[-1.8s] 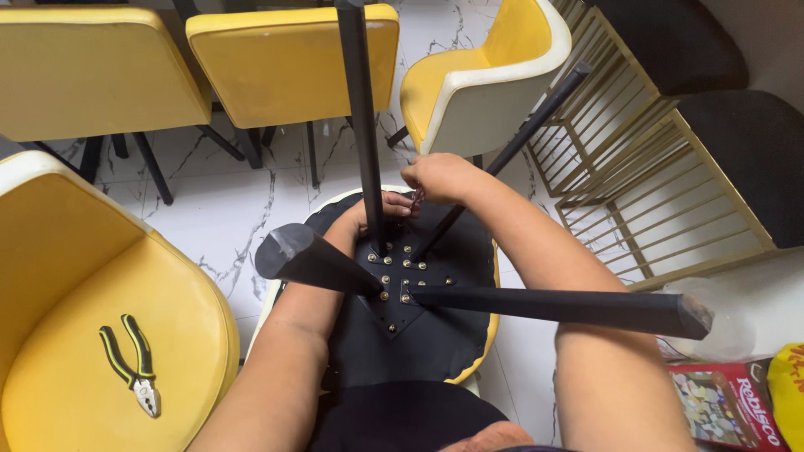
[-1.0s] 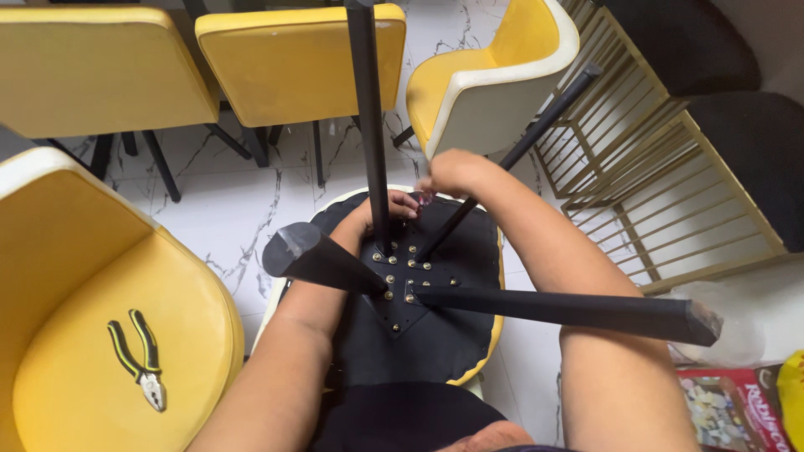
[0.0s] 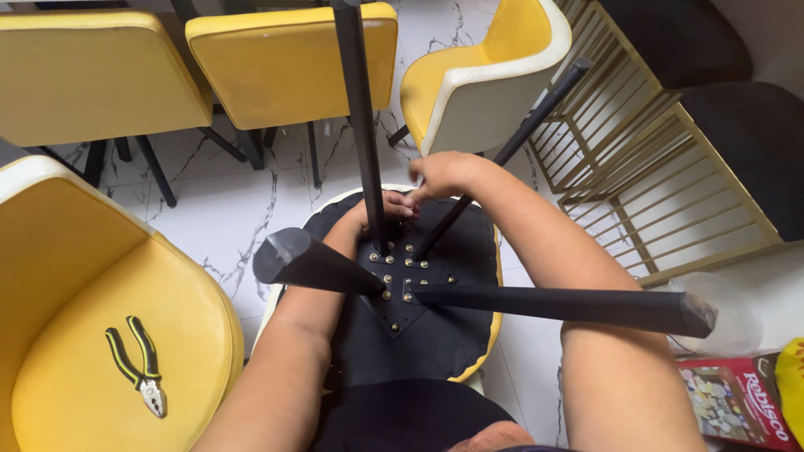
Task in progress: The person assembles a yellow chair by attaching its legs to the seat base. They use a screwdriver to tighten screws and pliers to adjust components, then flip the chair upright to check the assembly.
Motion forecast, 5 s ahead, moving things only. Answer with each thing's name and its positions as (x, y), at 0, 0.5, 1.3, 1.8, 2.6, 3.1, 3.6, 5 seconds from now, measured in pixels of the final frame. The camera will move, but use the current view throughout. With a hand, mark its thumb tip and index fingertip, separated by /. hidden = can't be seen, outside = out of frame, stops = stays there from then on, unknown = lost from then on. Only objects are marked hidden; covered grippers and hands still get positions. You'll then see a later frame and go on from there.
red-handled screwdriver: (415, 203) (412, 198) (438, 190) (364, 235) (354, 230) (355, 233) (349, 228) (342, 244)
left hand: (410, 214)/(414, 207) (406, 215)/(412, 207) (344, 166)/(348, 155) (333, 275)/(342, 260) (336, 273)/(342, 258) (344, 266)/(346, 258) (356, 260)/(354, 228) (346, 246)/(351, 242)
right hand: (414, 202)/(417, 180) (416, 198)/(408, 185) (440, 197)/(440, 181) (357, 239)/(367, 222) (344, 237)/(354, 221) (345, 241)/(353, 226) (336, 237)/(347, 220) (301, 223)/(324, 232)

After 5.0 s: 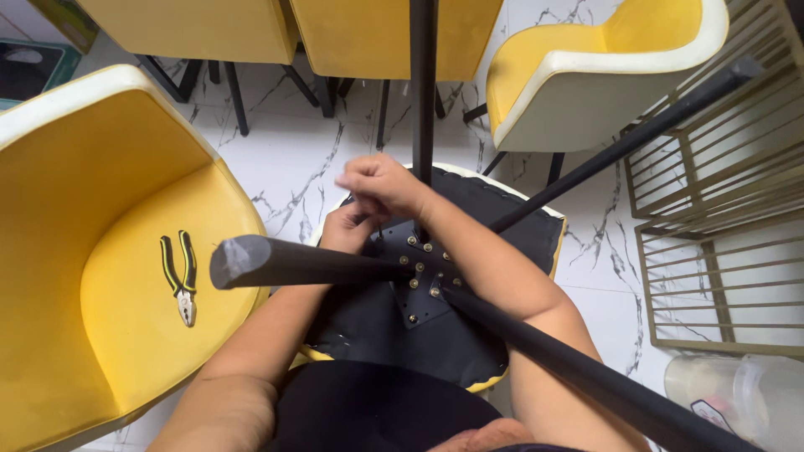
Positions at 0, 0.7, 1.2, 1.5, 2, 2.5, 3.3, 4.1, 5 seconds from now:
red-handled screwdriver: (376, 213) (379, 206) (376, 202) (375, 199) (373, 195) (378, 196) hidden hidden hidden
left hand: (380, 216)/(387, 213) (385, 214)/(389, 203) (384, 217)/(391, 210) (391, 228)/(394, 202) (393, 211)/(378, 204) (384, 217)/(383, 207) (379, 227)/(383, 198) (379, 220)/(388, 201) (377, 220)/(384, 202)
right hand: (338, 183)/(360, 197) (360, 181)/(368, 187) (354, 192)/(364, 196) (369, 192)/(379, 203) (366, 201)/(384, 184) (366, 212)/(380, 192) (379, 224)/(371, 215) (363, 210)/(380, 191) (377, 217)/(374, 208)

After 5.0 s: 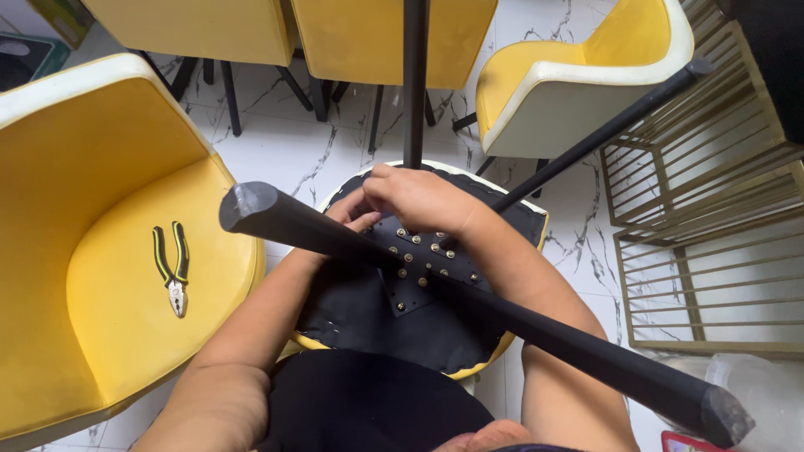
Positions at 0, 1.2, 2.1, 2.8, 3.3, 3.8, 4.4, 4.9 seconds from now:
yellow chair with black legs and black underside: (416, 261) (420, 266) (418, 263) (417, 266) (414, 277) (413, 268) stops
red-handled screwdriver: hidden hidden (382, 207) (512, 226) (509, 254) (499, 263) (496, 263) (505, 254)
left hand: (378, 217)/(385, 200) (378, 211)/(387, 205) (382, 221)/(383, 215) (361, 216)/(383, 258) (360, 216)/(382, 249) (371, 234)/(384, 253) (371, 220)/(385, 246) (370, 206)/(387, 248)
right hand: (379, 210)/(377, 202) (384, 204)/(371, 195) (378, 212)/(377, 202) (554, 241)/(553, 234) (548, 266)/(554, 255) (541, 271)/(542, 257) (541, 264)/(542, 252) (543, 261)/(542, 252)

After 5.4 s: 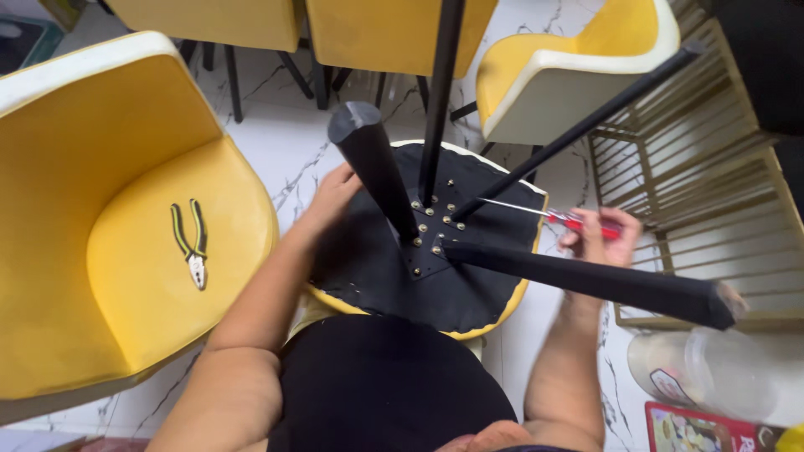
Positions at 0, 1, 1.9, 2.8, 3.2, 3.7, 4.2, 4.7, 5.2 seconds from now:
red-handled screwdriver: (558, 218) (398, 251) stops
black and yellow pliers: (192, 246) (191, 228) (497, 174) (487, 171) (490, 179) (481, 184) (472, 183) (472, 189) (481, 189)
left hand: (372, 168)/(380, 163) (202, 236)/(196, 241) (463, 190)/(489, 160) (469, 205)/(487, 164) (452, 177)/(466, 158) (451, 192)/(442, 206) (451, 188)/(437, 202) (403, 162)/(399, 215) (407, 166)/(403, 215)
right hand: (590, 217)/(604, 212) (402, 303)/(395, 293) (507, 165)/(508, 140) (514, 154)/(511, 146) (501, 176)/(496, 155) (493, 187)/(479, 150) (486, 184)/(464, 154) (488, 180)/(473, 161) (495, 182)/(489, 148)

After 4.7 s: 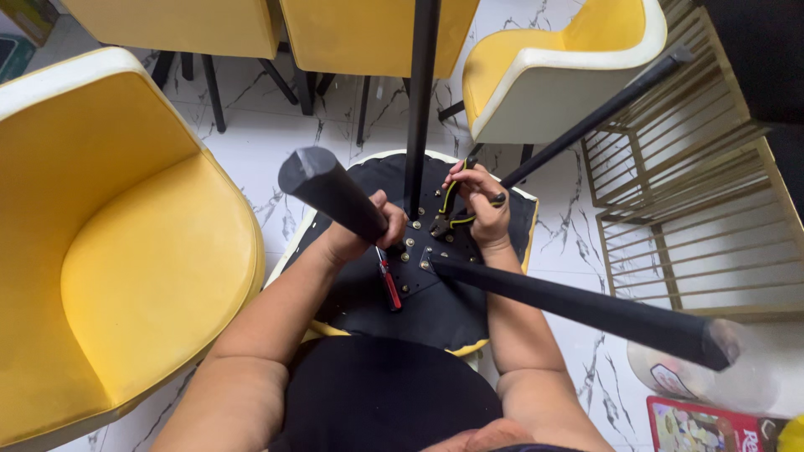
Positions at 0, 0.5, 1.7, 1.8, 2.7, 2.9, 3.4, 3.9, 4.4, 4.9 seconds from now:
black and yellow pliers: (454, 211) (463, 208) (467, 216) (476, 218) (472, 215) (468, 210) (472, 211) (465, 210) (483, 217) (458, 228)
right hand: (471, 196)/(454, 178) (479, 197)/(470, 163) (487, 208)/(491, 174) (501, 213)/(503, 175) (494, 217)/(465, 194) (492, 211)/(465, 195) (493, 208)/(478, 201) (484, 203)/(461, 192) (503, 208)/(503, 210) (475, 232)/(454, 214)

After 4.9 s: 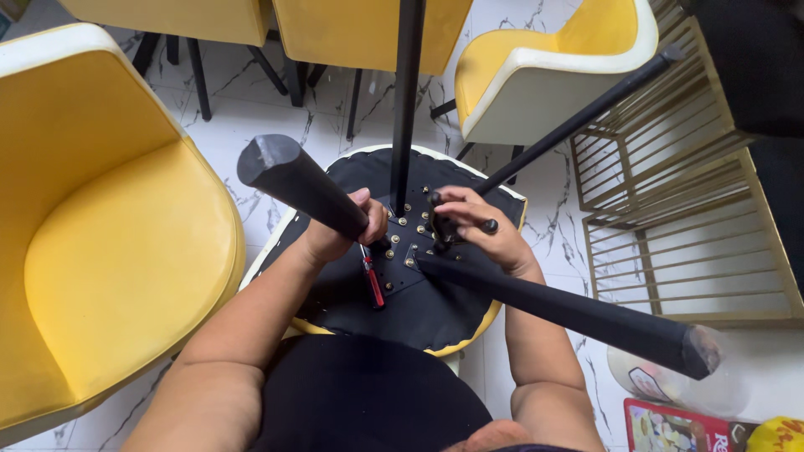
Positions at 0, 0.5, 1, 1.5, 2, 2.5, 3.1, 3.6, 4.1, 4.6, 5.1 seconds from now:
black and yellow pliers: (443, 229) (440, 224) (463, 219) (455, 213) (459, 209) (451, 212) (447, 211) (460, 209) (447, 193) stops
left hand: (364, 189)/(362, 238) (433, 188)/(414, 187) (392, 159)/(386, 178) (362, 178)/(365, 232) (364, 180)/(363, 234) (366, 182)/(364, 233) (363, 181)/(362, 231) (364, 186)/(361, 237) (362, 186)/(363, 233) (363, 188)/(362, 237) (364, 182)/(365, 232)
right hand: (460, 233)/(439, 214) (460, 231)/(448, 223) (475, 217)/(454, 199) (470, 221)/(439, 184) (478, 219)/(444, 186) (467, 209)/(442, 198) (465, 211)/(436, 199) (472, 215)/(454, 178) (449, 181)/(453, 139) (454, 181)/(457, 136) (454, 177)/(445, 150)

